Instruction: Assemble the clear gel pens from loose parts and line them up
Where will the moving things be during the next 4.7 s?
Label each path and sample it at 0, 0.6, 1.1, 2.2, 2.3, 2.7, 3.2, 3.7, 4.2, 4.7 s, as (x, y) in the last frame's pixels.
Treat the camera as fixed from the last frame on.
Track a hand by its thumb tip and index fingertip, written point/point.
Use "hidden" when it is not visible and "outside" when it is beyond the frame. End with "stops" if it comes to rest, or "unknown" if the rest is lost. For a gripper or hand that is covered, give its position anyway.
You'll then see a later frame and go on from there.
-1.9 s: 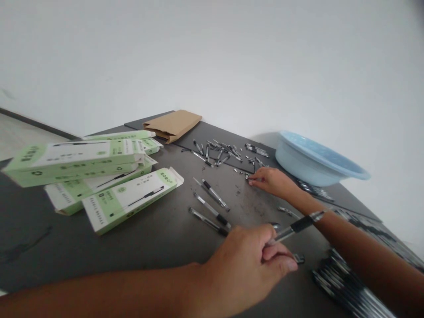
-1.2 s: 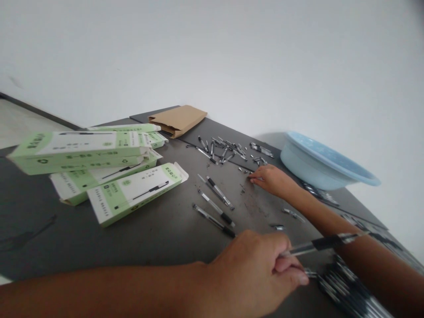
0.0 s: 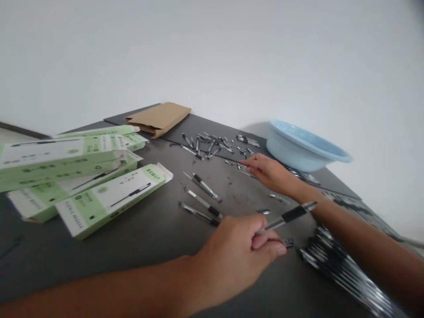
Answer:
clear gel pen with black grip: (282, 220) (271, 236) (268, 241) (272, 238) (272, 239) (275, 236) (275, 238) (274, 233) (274, 236) (270, 230)
silver pen tip cone: hidden (319, 219) (332, 223) (327, 222) (324, 220) (318, 219) (327, 221) (315, 213) (319, 217) (289, 208)
clear pen cap with black clip: (288, 243) (287, 263) (287, 270) (295, 273) (297, 275) (300, 275) (301, 277) (304, 276) (300, 277) (299, 272)
left hand: (284, 250)/(259, 254) (282, 265)/(261, 267) (283, 272)/(270, 276) (292, 274)/(283, 281) (292, 277)/(282, 282) (298, 277)/(280, 278) (300, 281)/(280, 279) (306, 280)/(270, 270) (298, 279)/(271, 273) (298, 275)/(265, 267)
right hand: (249, 169)/(238, 165) (320, 212)/(309, 204) (332, 229)/(333, 215) (325, 229)/(307, 209) (314, 228)/(310, 218) (314, 222)/(313, 214) (340, 227)/(317, 214) (311, 227)/(310, 212) (307, 223)/(302, 214) (316, 221)/(301, 203)

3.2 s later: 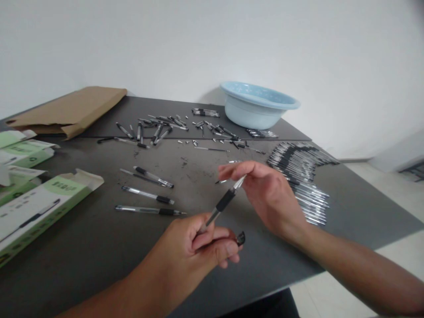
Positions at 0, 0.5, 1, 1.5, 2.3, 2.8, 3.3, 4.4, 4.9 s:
clear gel pen with black grip: (217, 210) (214, 206) (216, 209) (210, 205) (181, 180) (209, 217) (214, 222) (223, 208) (222, 207)
silver pen tip cone: (239, 183) (232, 177) (239, 179) (228, 176) (185, 145) (228, 189) (235, 197) hidden hidden
clear pen cap with black clip: (240, 238) (241, 237) (240, 239) (238, 235) (224, 204) (260, 170) (261, 172) (246, 182) (244, 183)
left hand: (239, 242)/(221, 249) (242, 241)/(208, 246) (238, 241)/(211, 248) (237, 238)/(204, 245) (227, 214)/(184, 222) (206, 221)/(191, 278) (208, 226)/(192, 285) (215, 225)/(209, 256) (215, 221)/(208, 252)
right hand: (250, 185)/(231, 178) (230, 193)/(227, 178) (228, 190)/(221, 182) (236, 185)/(225, 169) (230, 211)/(218, 191) (260, 172)/(263, 146) (260, 176)/(264, 151) (247, 185)/(245, 165) (247, 185)/(239, 170)

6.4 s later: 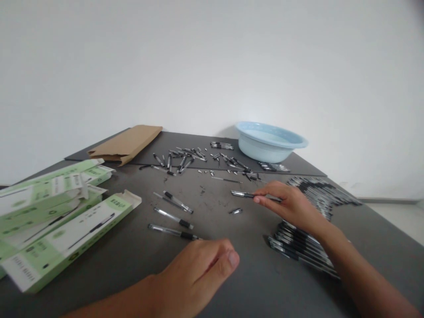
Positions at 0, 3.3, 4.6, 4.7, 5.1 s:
clear pen barrel with black grip: hidden (228, 161) (244, 228) (243, 237) (236, 224)
right hand: (257, 200)/(252, 197) (228, 157)/(229, 155) (249, 231)/(242, 230) (247, 247)/(240, 247) (230, 178)/(228, 178)

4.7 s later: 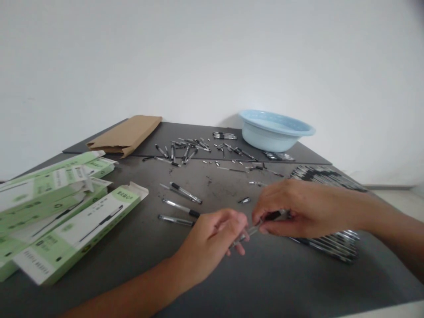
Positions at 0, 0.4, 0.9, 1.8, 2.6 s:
clear pen barrel with black grip: (258, 225) (249, 212) (247, 212) (245, 217) (246, 234)
thin ink refill: (231, 170) (231, 170) (232, 170) (270, 183) (331, 183)
left hand: (242, 213)/(246, 227) (245, 219)/(247, 232) (245, 219)/(247, 231) (246, 225)/(246, 231) (250, 237)/(253, 240)
right hand: (265, 234)/(256, 234) (239, 167)/(235, 167) (232, 174)/(231, 172) (265, 180)/(252, 168) (328, 181)/(315, 195)

